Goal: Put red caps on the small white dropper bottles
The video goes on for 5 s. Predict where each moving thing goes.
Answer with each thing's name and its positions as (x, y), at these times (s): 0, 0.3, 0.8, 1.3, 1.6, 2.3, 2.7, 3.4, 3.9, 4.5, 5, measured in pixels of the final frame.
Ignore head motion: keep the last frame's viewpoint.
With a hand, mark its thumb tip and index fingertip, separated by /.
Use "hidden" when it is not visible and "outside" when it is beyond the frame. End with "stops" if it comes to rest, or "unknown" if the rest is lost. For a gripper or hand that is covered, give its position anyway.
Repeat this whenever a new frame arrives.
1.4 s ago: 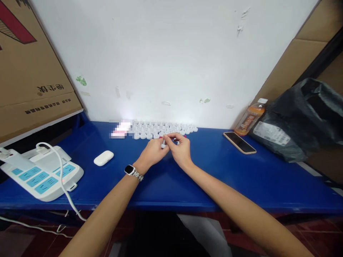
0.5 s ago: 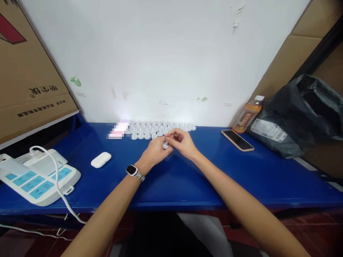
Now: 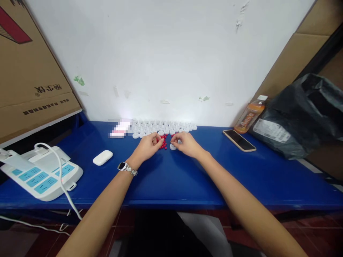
white dropper nozzle: (173, 146) (179, 143) (182, 151) stops
white dropper nozzle: hidden hidden (172, 131) (160, 137) (158, 136) (162, 139) (163, 139) (163, 140) (164, 139) (165, 140) (163, 138)
left hand: (164, 140)/(161, 143) (164, 141)/(160, 145) (165, 141)/(162, 147) (164, 140)/(164, 135) (163, 137)/(163, 136) (166, 141)/(165, 140) (167, 142)/(166, 141) (168, 142)/(167, 142) (168, 141)/(166, 144) (169, 142)/(168, 144) (167, 139)/(165, 142)
right hand: (174, 143)/(172, 145) (180, 141)/(178, 141) (173, 129)/(173, 129) (161, 132)/(162, 135) (175, 136)/(174, 137) (176, 134)/(176, 136) (178, 135)/(179, 137) (166, 133)/(168, 136) (164, 132)/(170, 135) (165, 135)/(171, 137) (170, 127)/(173, 134)

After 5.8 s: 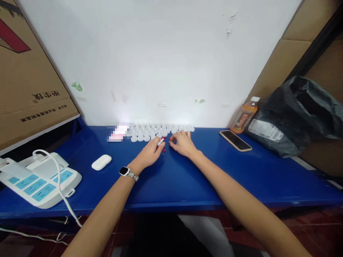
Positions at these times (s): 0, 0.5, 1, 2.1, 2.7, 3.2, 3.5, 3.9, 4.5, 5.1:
white dropper nozzle: (160, 142) (163, 142) (161, 141) (176, 146) (177, 144) (177, 144) (177, 144) hidden hidden hidden
white dropper nozzle: hidden hidden hidden hidden hidden (155, 133) (156, 132) (158, 136) (160, 142) (160, 144)
small red cap: (170, 141) (165, 139) (164, 136) hidden hidden hidden hidden hidden hidden hidden
small red cap: hidden hidden hidden (171, 138) (171, 137) (171, 138) (171, 134) (165, 134) (162, 137) (161, 139)
left hand: (165, 144)/(161, 147) (167, 144)/(164, 148) (165, 143)/(164, 145) (164, 142)/(163, 145) (162, 141)/(161, 144) (158, 134)/(157, 132) (160, 131)/(159, 132) (158, 132)/(158, 133) (166, 145)/(165, 137) (165, 147)/(166, 139)
right hand: (170, 142)/(171, 143) (165, 138)/(166, 139) (164, 134)/(166, 141) (179, 144)/(177, 143) (173, 136)/(173, 139) (172, 138)/(173, 140) (172, 134)/(170, 135) (165, 134)/(166, 135) (162, 136)/(166, 138) (161, 137)/(165, 140)

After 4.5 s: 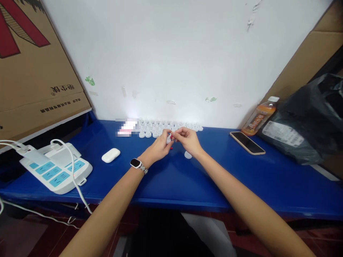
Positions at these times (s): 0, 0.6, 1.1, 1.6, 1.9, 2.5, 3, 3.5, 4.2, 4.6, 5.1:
white dropper nozzle: (169, 139) (169, 141) (169, 140) (179, 145) (183, 142) (183, 142) (183, 142) (183, 142) (183, 142) (183, 142) hidden
white dropper nozzle: hidden hidden hidden (173, 131) (173, 131) (169, 131) (167, 137) (168, 138) stops
left hand: (174, 142)/(174, 134) (173, 144)/(175, 137) (173, 142)/(173, 128) (169, 140)/(169, 133) (166, 137)/(168, 135) (168, 137)/(167, 128) (171, 139)/(170, 138) (172, 140)/(171, 140) (172, 140)/(172, 139) (174, 140)/(174, 139) (174, 139)/(174, 133)
right hand: (171, 133)/(175, 135) (170, 134)/(174, 137) (172, 133)/(171, 140) (179, 141)/(179, 142) (183, 134)/(182, 134) (172, 128)/(171, 130) (177, 136)/(179, 136) (175, 135)/(175, 136) (176, 129)/(176, 131) (173, 131)/(174, 133) (172, 131)/(176, 134)

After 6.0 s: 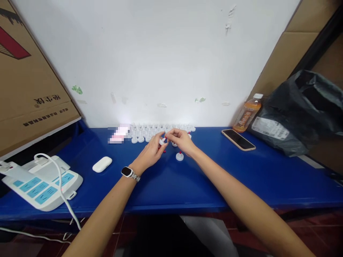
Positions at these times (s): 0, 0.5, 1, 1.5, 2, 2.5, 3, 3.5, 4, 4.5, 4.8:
white dropper nozzle: (162, 141) (167, 146) (174, 145) (174, 145) hidden hidden hidden hidden hidden hidden hidden
white dropper nozzle: hidden hidden (170, 129) (161, 136) (152, 140) (154, 142) (158, 143) (158, 142) (161, 140) (169, 147) (172, 145)
small red cap: (165, 136) (168, 142) (175, 141) hidden hidden hidden hidden hidden hidden hidden hidden
small red cap: hidden hidden hidden hidden hidden (164, 144) (162, 138) (161, 137) (163, 134) (169, 142) hidden
left hand: (166, 144)/(165, 133) (161, 142)/(158, 133) (159, 141)/(160, 137) (162, 142)/(160, 134) (156, 140)/(156, 141) (158, 144)/(158, 141) (164, 144)/(164, 141) (164, 143)/(165, 138) (168, 142)/(167, 134) (157, 140)/(158, 135) (155, 138)/(158, 139)
right hand: (164, 134)/(168, 138) (168, 143)/(168, 145) (169, 129)/(169, 127) (163, 132)/(164, 134) (164, 152)/(165, 152) (164, 145)/(165, 146) (161, 137)/(164, 139) (162, 133)/(164, 141) (163, 132)/(167, 138) (168, 145)/(169, 147) (167, 136)/(170, 138)

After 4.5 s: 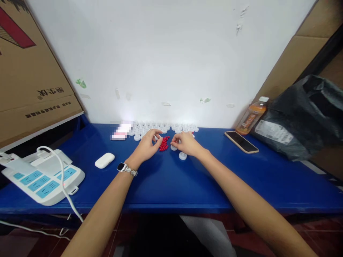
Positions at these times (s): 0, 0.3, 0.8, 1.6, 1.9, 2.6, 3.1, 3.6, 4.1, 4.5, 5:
white dropper nozzle: hidden (164, 130) (164, 130) (160, 137) (161, 137) (160, 138) (163, 139) (165, 141) (166, 138) (166, 138) (171, 144)
left hand: (162, 138)/(163, 134) (160, 136)/(163, 137) (161, 139)/(162, 138) (165, 139)/(163, 137) (166, 140)/(164, 138) (165, 141)/(162, 139) (168, 142)/(166, 139) (169, 144)/(167, 144) (170, 142)/(167, 142) (170, 142)/(169, 142) (159, 138)/(159, 135)
right hand: (172, 144)/(173, 146) (171, 135)/(174, 137) (165, 126)/(165, 128) (170, 135)/(170, 135) (169, 136)/(169, 137) (169, 136)/(169, 137) (167, 132)/(168, 134) (168, 133)/(169, 134) (167, 131)/(166, 137) (167, 131)/(168, 135) (172, 141)/(171, 142)

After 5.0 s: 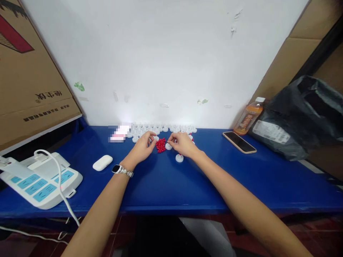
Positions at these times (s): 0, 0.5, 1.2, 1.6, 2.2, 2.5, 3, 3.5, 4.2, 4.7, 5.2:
white dropper nozzle: hidden (171, 129) (158, 138) (156, 141) (159, 141) (161, 142) (162, 139) (167, 141) (172, 143) stops
small red cap: hidden hidden hidden (166, 145) (166, 141) (167, 133) (164, 134) (169, 136) (173, 139) stops
left hand: (157, 140)/(157, 136) (162, 142)/(163, 141) (163, 142)/(161, 133) (162, 142)/(161, 143) (164, 143)/(163, 144) (167, 143)/(166, 144) (166, 143)/(165, 143) (164, 142)/(163, 136) (161, 141)/(160, 143) stops
right hand: (170, 142)/(169, 144) (169, 130)/(169, 131) (161, 135)/(160, 137) (167, 147)/(166, 147) (168, 141)/(168, 142) (167, 132)/(167, 133) (165, 133)/(166, 139) (169, 136)/(171, 137) (166, 124)/(167, 123) (168, 121)/(167, 123) (167, 125)/(166, 127)

